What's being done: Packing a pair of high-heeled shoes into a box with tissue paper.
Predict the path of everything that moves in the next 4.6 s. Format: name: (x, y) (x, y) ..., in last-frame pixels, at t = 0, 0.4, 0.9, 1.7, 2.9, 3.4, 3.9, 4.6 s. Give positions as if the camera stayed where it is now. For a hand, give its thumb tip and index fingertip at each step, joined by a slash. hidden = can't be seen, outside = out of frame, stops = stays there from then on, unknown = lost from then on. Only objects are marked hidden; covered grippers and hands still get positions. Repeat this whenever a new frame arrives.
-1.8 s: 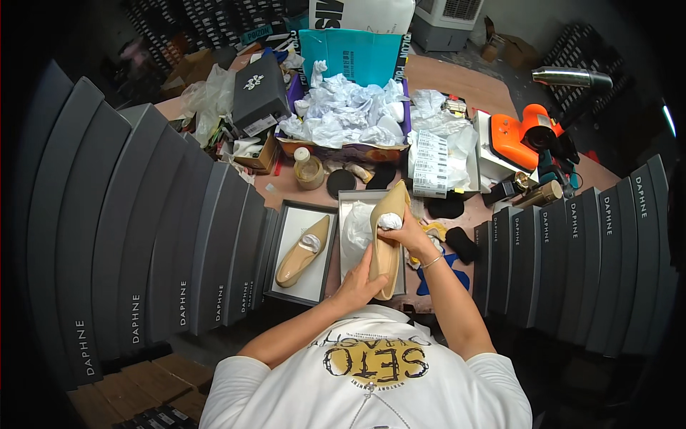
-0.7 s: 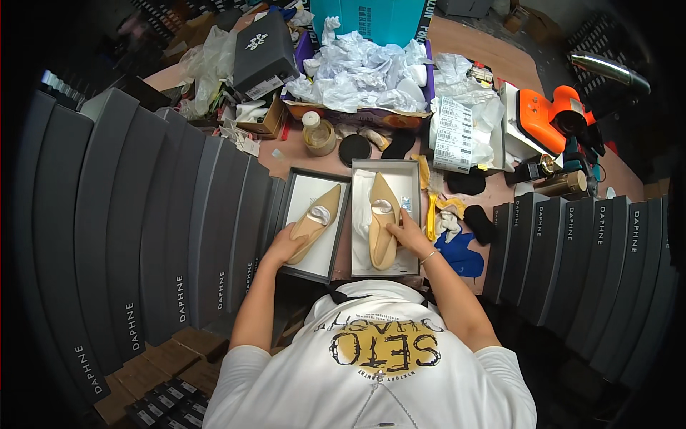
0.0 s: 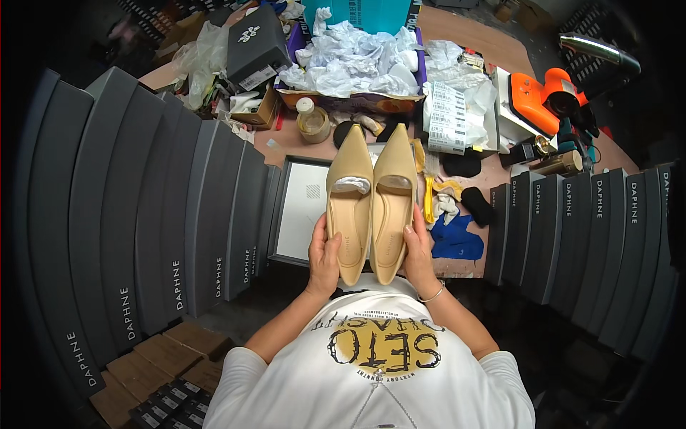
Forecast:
beige high-heeled shoe: (393, 202) (388, 213) (384, 207) (364, 213) (421, 249) (375, 219) (373, 210) (371, 211)
beige high-heeled shoe: (349, 204) (349, 215) (314, 189) stops
blue cloth: (456, 238) (456, 238) (456, 238) (456, 238) (379, 277) (452, 230) stops
left hand: (338, 234)/(332, 212) (338, 242)/(334, 224) (375, 266)/(355, 220) (362, 266)/(356, 225) (377, 261)/(397, 252) (342, 222)/(370, 219) (345, 215)/(371, 211) (371, 253)/(382, 217)
right hand: (406, 226)/(411, 203) (401, 235)/(404, 215) (387, 235)/(395, 215) (378, 220)/(380, 207) (392, 291)/(377, 278) (473, 223)/(470, 208) (412, 261)/(409, 235) (360, 294)/(363, 287)

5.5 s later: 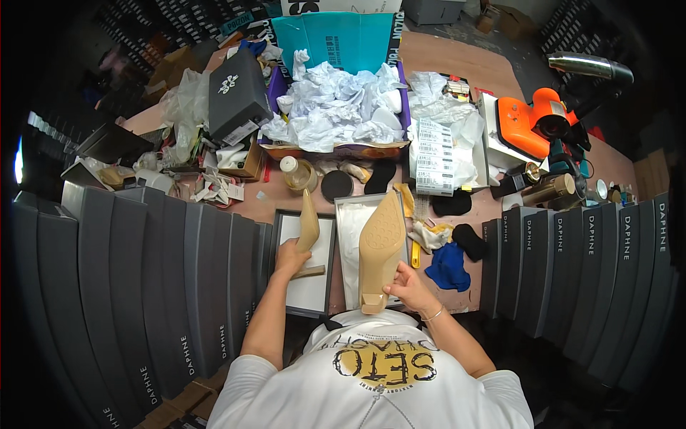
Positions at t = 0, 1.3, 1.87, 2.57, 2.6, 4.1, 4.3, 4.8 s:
beige high-heeled shoe: (379, 249) (364, 242) stops
beige high-heeled shoe: (308, 231) (342, 294) (345, 295) (311, 301) (311, 301) (334, 308) (343, 305) (334, 300)
small yellow and white rag: (405, 199) (404, 194) (372, 255) (295, 156) (292, 160) (341, 279) (353, 313) (350, 298)
left hand: (313, 254)/(303, 243) (334, 263)/(365, 264) (334, 261)/(363, 259) (289, 270)/(319, 265) (290, 270)/(320, 265) (319, 277)/(348, 266) (331, 274)/(356, 259) (319, 260)/(353, 255)
right hand: (385, 289)/(380, 264) (408, 203)/(408, 198) (378, 252)/(373, 246) (299, 173)/(292, 159) (295, 173)/(287, 158) (343, 291)/(347, 285) (360, 315)/(360, 310) (336, 298)/(335, 291)

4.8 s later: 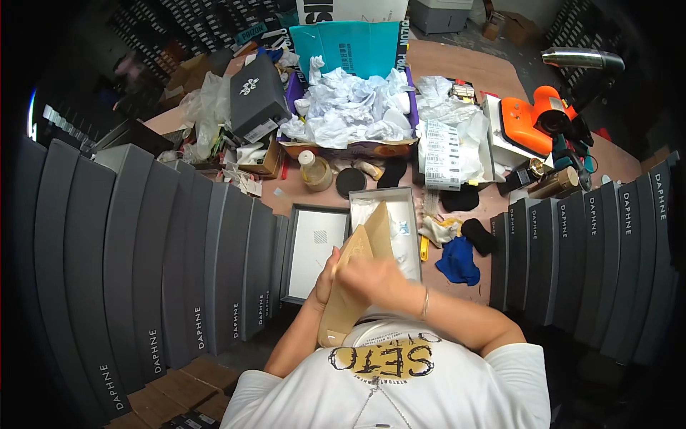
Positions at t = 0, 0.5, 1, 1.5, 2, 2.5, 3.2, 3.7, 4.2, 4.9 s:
beige high-heeled shoe: (378, 231) (378, 231) (372, 244) (348, 281) (356, 295) (355, 297) (365, 289) (412, 255) (477, 255) (469, 279)
beige high-heeled shoe: (345, 287) (342, 287) (300, 243) (307, 239) stops
small yellow and white rag: (361, 282) (357, 268) (388, 268) (415, 248) (360, 237) (369, 238) (403, 210) (424, 193) stops
left hand: (333, 245)/(365, 242) (328, 247)/(361, 252) (315, 227)/(317, 218) (334, 248)/(369, 245) (339, 261)/(375, 270) (338, 263)/(377, 273) (342, 250)/(382, 255) (365, 213)/(371, 205) (368, 213)/(369, 208) (370, 200)/(371, 197)
right hand: (348, 278)/(347, 272) (366, 281)/(368, 277) (380, 258)/(380, 262) (407, 250)/(407, 242) (352, 277)/(360, 275) (368, 269)/(374, 266) (372, 246)/(379, 239) (443, 294)/(409, 282) (482, 302)/(451, 284) (476, 318)/(446, 301)

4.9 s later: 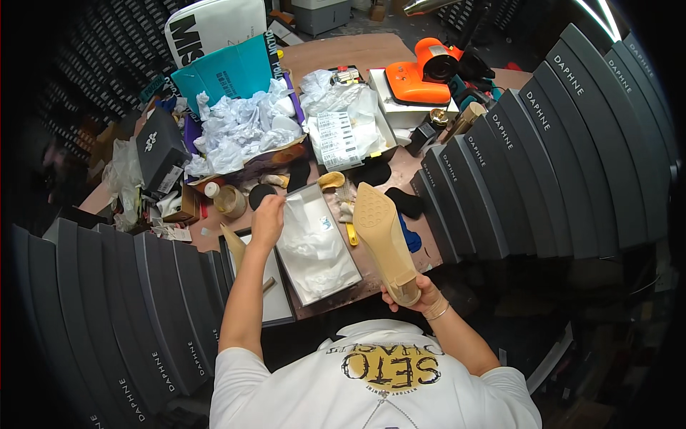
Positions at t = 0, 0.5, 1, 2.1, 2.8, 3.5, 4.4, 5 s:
beige high-heeled shoe: (385, 241) (352, 293) (341, 335) (408, 278) (381, 223) stops
beige high-heeled shoe: (235, 250) (235, 250) (235, 250) (235, 250) (235, 250) (235, 250) (248, 269) (272, 249)
white tissue shoe bag: (312, 241) (301, 232) (304, 285) (403, 274) (394, 217) stops
white tissue shoe bag: hidden hidden hidden (319, 273) (325, 269) (291, 249) (277, 363) (270, 318)
left hand: (281, 206)/(282, 203) (287, 256)/(280, 264) (296, 309)/(293, 296) (413, 348)/(427, 337) (306, 252)/(312, 245) (297, 297)/(298, 288) (260, 375)/(255, 371) (239, 299)/(237, 299)
right hand: (420, 278)/(384, 273) (408, 322)/(374, 297) (369, 350)/(352, 326) (405, 281)/(401, 263) (332, 261)/(334, 256) (307, 231)/(301, 233) (270, 298)/(268, 273) (296, 261)/(287, 249)

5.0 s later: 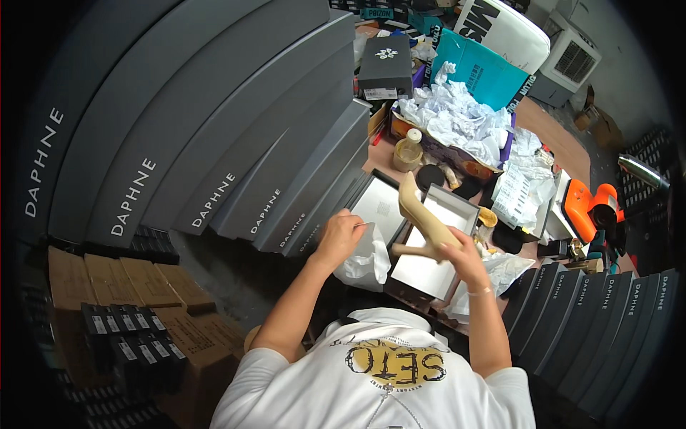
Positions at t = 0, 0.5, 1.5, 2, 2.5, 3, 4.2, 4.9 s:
beige high-heeled shoe: (424, 220) (470, 252) (443, 263) (482, 251) (473, 259) (449, 281) (475, 259) (487, 266)
white tissue shoe bag: (366, 261) (407, 181) (412, 206) (438, 232) (450, 231) (423, 257) (472, 250) (484, 262)
left hand: (364, 226)/(360, 224) (431, 195)/(437, 186) (416, 227)/(423, 217) (455, 265)/(455, 258) (461, 269)/(466, 258) (393, 232)/(395, 228) (431, 279)/(447, 266) (415, 223)/(415, 205)
right hand: (440, 246)/(434, 231) (478, 280)/(474, 265) (488, 280)/(463, 272) (496, 249)/(476, 245) (482, 260)/(473, 253) (465, 305)/(461, 288) (468, 287)/(467, 278) (487, 297)/(488, 284)

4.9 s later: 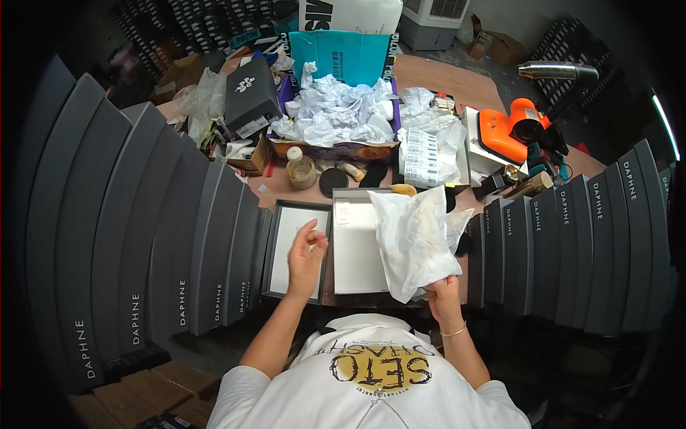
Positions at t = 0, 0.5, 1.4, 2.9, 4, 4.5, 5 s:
beige high-heeled shoe: (458, 225) (458, 225) (458, 225) (458, 225) (443, 234) (384, 224) (379, 231)
beige high-heeled shoe: (418, 243) (399, 238) (333, 234) (403, 253) (369, 250) stops
white tissue shoe bag: (458, 225) (458, 225) (458, 225) (458, 225) (429, 240) (377, 230) (372, 232)
white tissue shoe bag: (415, 240) (395, 232) (333, 231) (405, 249) (369, 250) stops
left hand: (323, 241)/(318, 223) (385, 292)/(393, 282) (320, 250)/(321, 242) (399, 295)/(375, 248) (397, 247)/(413, 254) (349, 240)/(344, 207) (373, 251)/(371, 239)
right hand: (432, 273)/(430, 258) (406, 259)/(400, 249) (399, 305)/(401, 288) (418, 254)/(418, 243) (412, 276)/(403, 268) (408, 267)/(408, 246) (383, 271)/(394, 244)

